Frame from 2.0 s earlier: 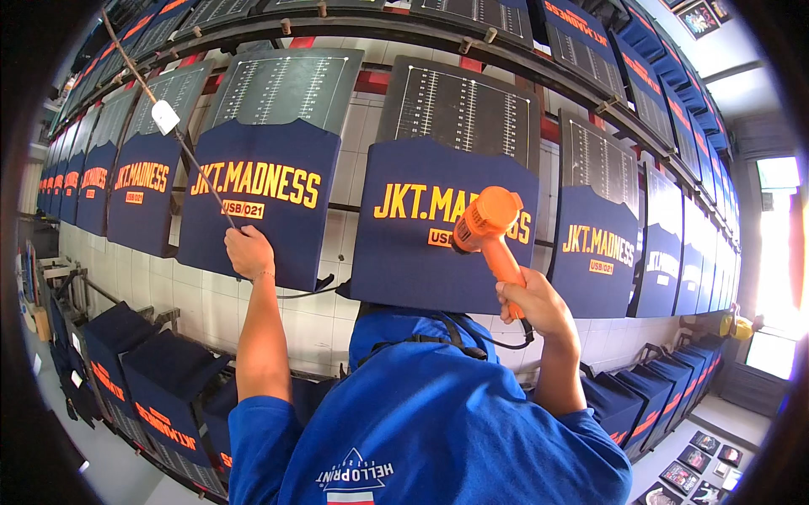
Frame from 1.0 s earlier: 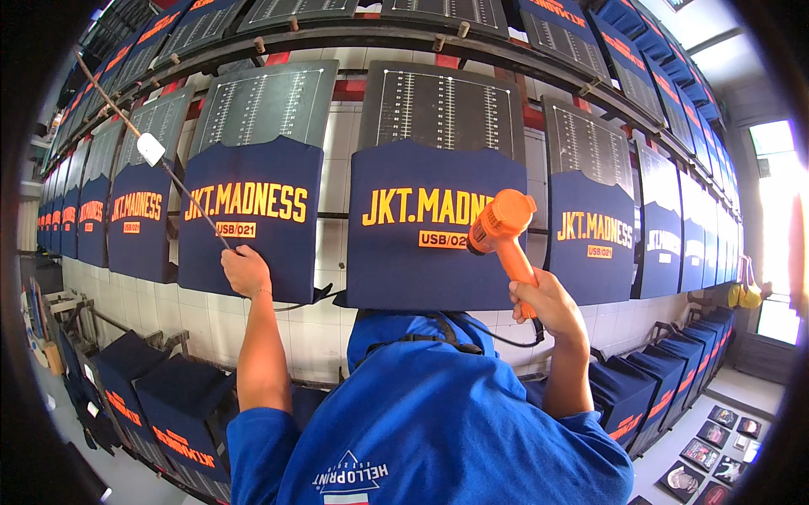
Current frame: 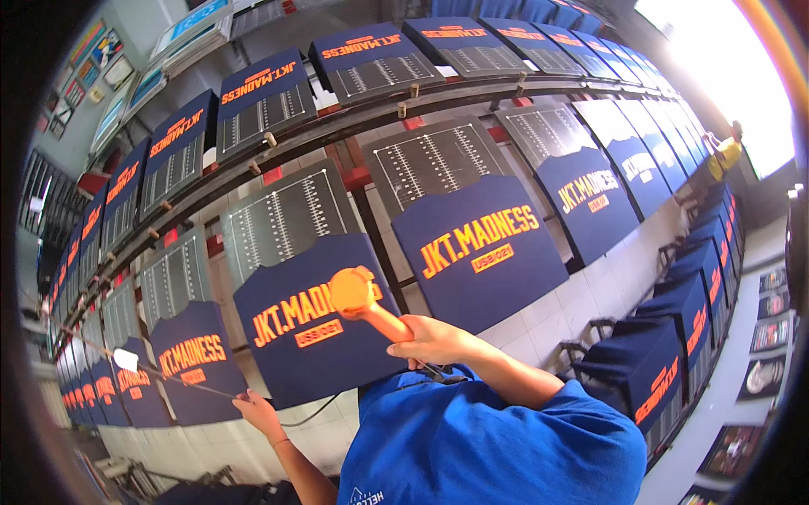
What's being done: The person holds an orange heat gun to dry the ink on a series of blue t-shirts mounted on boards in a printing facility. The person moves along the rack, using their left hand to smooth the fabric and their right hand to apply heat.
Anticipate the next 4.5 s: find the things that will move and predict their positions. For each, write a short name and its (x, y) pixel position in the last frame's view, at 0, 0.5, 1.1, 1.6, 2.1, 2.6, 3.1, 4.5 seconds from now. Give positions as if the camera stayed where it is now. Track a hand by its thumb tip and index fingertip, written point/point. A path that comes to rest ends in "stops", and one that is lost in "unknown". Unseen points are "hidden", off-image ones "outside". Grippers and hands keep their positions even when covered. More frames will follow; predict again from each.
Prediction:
orange heat gun: (360, 299) (490, 225) (434, 217) (429, 221) (438, 246) (444, 240) (438, 213) (459, 208)
power cord with white plug: (126, 360) (618, 168) (243, 336) (237, 268) (225, 286) (273, 221) stops
left hand: (247, 390)/(246, 395) (478, 325)/(460, 321) (346, 361)/(338, 367) (330, 358)/(320, 363) (326, 359)/(300, 368) (327, 328)/(300, 326) (318, 339)/(295, 352) (318, 327)/(295, 339)
right hand: (388, 350)/(397, 343) (516, 270)/(514, 269) (468, 245)/(474, 248) (463, 252)/(467, 253) (479, 275)/(482, 276) (482, 274)/(487, 274) (470, 248)/(476, 251) (489, 242)/(492, 246)

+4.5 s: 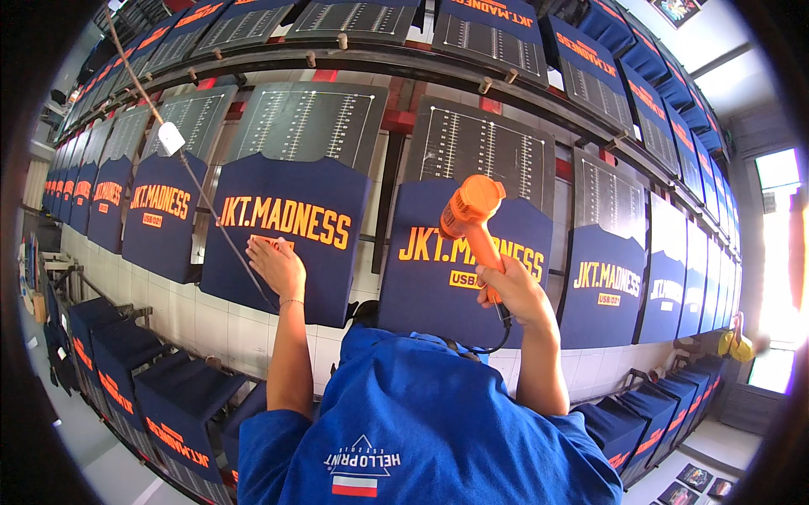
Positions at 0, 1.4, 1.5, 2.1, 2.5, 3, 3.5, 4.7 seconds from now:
orange heat gun: (473, 215) (484, 246) (484, 247) (495, 234) (507, 222) (508, 250) (518, 221) (525, 248)
power cord with white plug: (171, 139) (171, 139) (171, 139) (171, 139) (171, 139) (171, 139) (198, 136) (207, 147)
left hand: (279, 239)/(254, 237) (281, 222)/(259, 214) (277, 224)/(255, 217) (290, 248)/(265, 237) unknown
right hand: (478, 270)/(480, 274) (489, 300)/(491, 305) (489, 303)/(491, 307) (498, 287)/(500, 293) (503, 274)/(504, 283) (510, 305)/(509, 307) (520, 271)/(520, 277) (536, 299)/(535, 301)

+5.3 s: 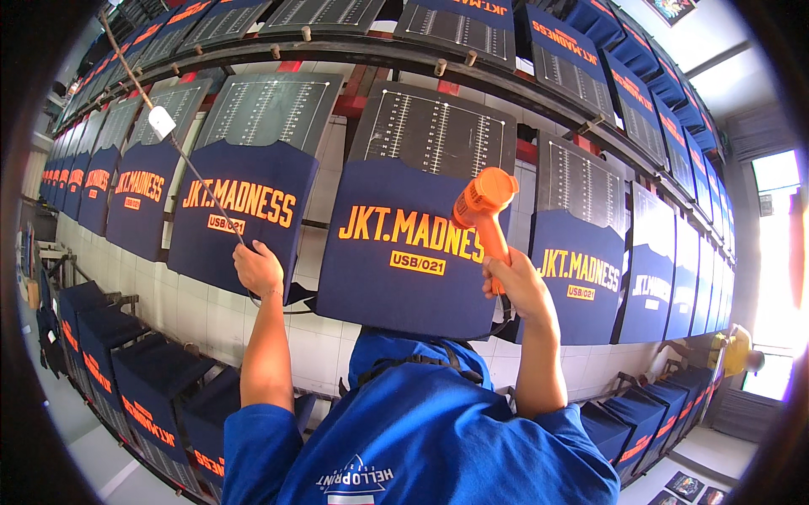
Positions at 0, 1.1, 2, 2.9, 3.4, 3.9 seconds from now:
orange heat gun: (484, 206) (488, 240) (498, 216) (513, 254) (518, 242) (520, 227)
power cord with white plug: (162, 122) (159, 127) (161, 126) (158, 134) (178, 125) (173, 124)
left hand: (254, 242)/(242, 247) (254, 242)/(242, 247) (253, 242)/(243, 248) (306, 302)/(316, 314) (347, 306)/(353, 310) (359, 237)/(357, 210)
right hand: (485, 258)/(485, 261) (492, 295)/(493, 298) (497, 268)/(495, 272) (507, 304)/(504, 309) (503, 288)/(500, 295) (504, 271)/(499, 277)

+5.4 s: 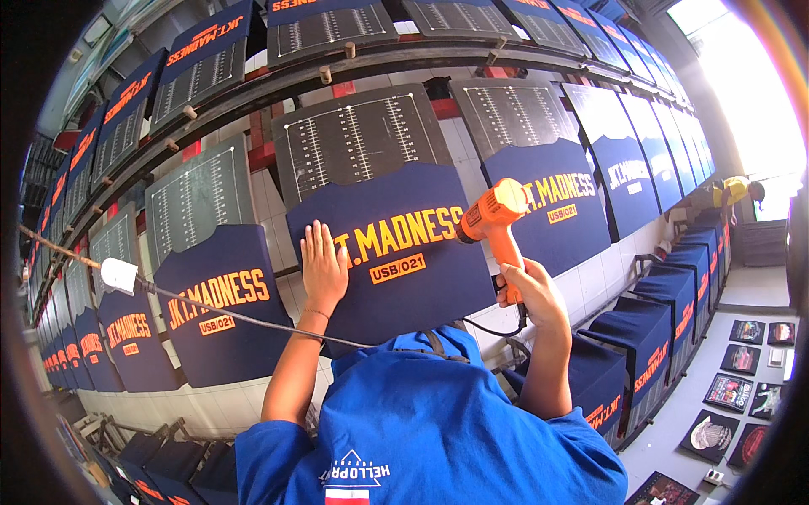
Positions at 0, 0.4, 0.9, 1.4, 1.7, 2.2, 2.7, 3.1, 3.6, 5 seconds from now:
orange heat gun: (496, 217) (454, 243) (447, 245) (429, 252) (419, 255) (401, 260) (386, 267) (383, 258) (483, 233) (631, 163)
power cord with white plug: (120, 275) (120, 275) (120, 275) (120, 275) (120, 275) (120, 275) (120, 275) (120, 275) (174, 319) (505, 121)
left hand: (343, 253)/(324, 229) (339, 268)/(320, 243) (355, 294)/(334, 270) (344, 293)/(321, 274) (346, 300)/(324, 278) (216, 322)/(199, 326) unknown
right hand: (502, 266)/(499, 272) (465, 301)/(467, 305) (461, 302)/(463, 306) (451, 305)/(453, 307) (445, 307)/(448, 308) (432, 309)/(437, 311) (418, 315)/(426, 314) (407, 319)/(415, 317) (496, 295)/(492, 288) (638, 188)/(636, 198)

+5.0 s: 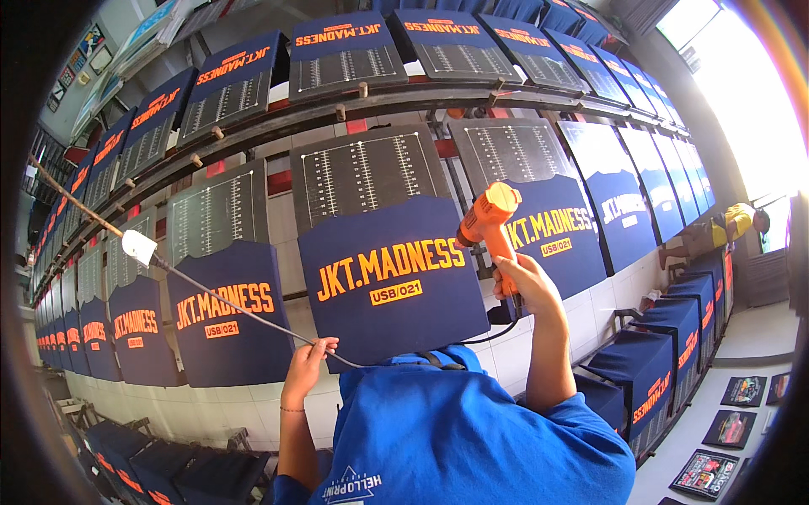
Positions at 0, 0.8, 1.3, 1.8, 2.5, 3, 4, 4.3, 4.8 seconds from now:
orange heat gun: (490, 221) (485, 229) (494, 245) (473, 243) (463, 220) (436, 219) (443, 251) (429, 249) (427, 229)
power cord with white plug: (139, 247) (138, 265) (140, 265) (134, 252) (131, 233) (133, 199) stops
left hand: (322, 340)/(336, 344) (309, 365)/(307, 350) (334, 370)/(336, 359) (307, 366)/(315, 367) (294, 345)/(294, 350) (293, 273)/(291, 274) (322, 441)/(323, 419) (326, 438)/(322, 418) (330, 438)/(321, 416)
right hand: (500, 259)/(498, 274) (496, 269)/(494, 278) (504, 286)/(500, 291) (485, 286)/(486, 296) (467, 260)/(467, 268) (446, 259)/(447, 266) (450, 299)/(452, 305) (438, 295)/(442, 303) (436, 275)/(438, 284)

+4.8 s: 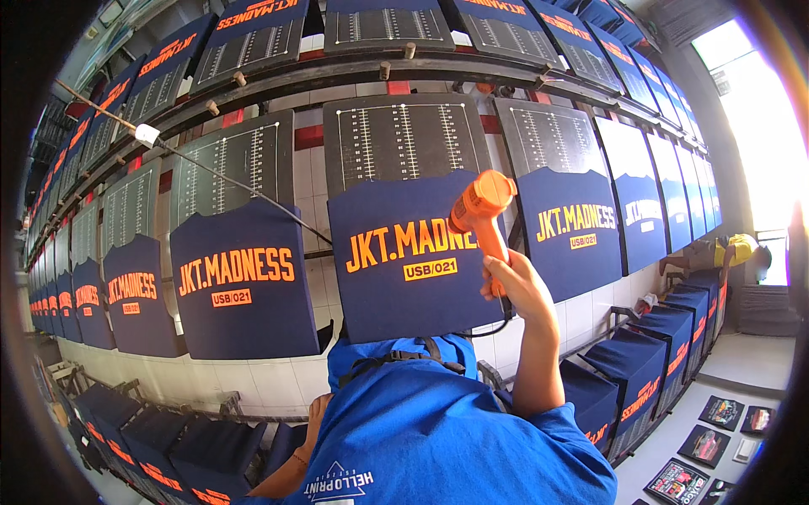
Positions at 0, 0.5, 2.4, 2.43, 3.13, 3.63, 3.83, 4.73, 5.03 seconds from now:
orange heat gun: (483, 210) (490, 206) (445, 235) (443, 234) (453, 220) (445, 233) (441, 232) (424, 219) (416, 200)
power cord with white plug: (147, 135) (147, 135) (147, 135) (147, 135) (147, 135) (140, 143) (144, 141) (139, 197) (141, 182)
left hand: (343, 416)/(334, 393) (344, 416)/(336, 394) (243, 297)/(220, 295) (247, 298)/(223, 295) (255, 300)/(232, 297) (255, 178)/(248, 183) (267, 182)/(277, 189) (314, 274)/(309, 282) (315, 274)/(310, 282)
right hand: (488, 259)/(486, 267) (494, 254)/(491, 261) (459, 287)/(462, 293) (459, 286)/(461, 292) (465, 271)/(467, 278) (460, 288)/(462, 290) (455, 287)/(457, 290) (453, 265)/(457, 271) (438, 250)/(443, 257)

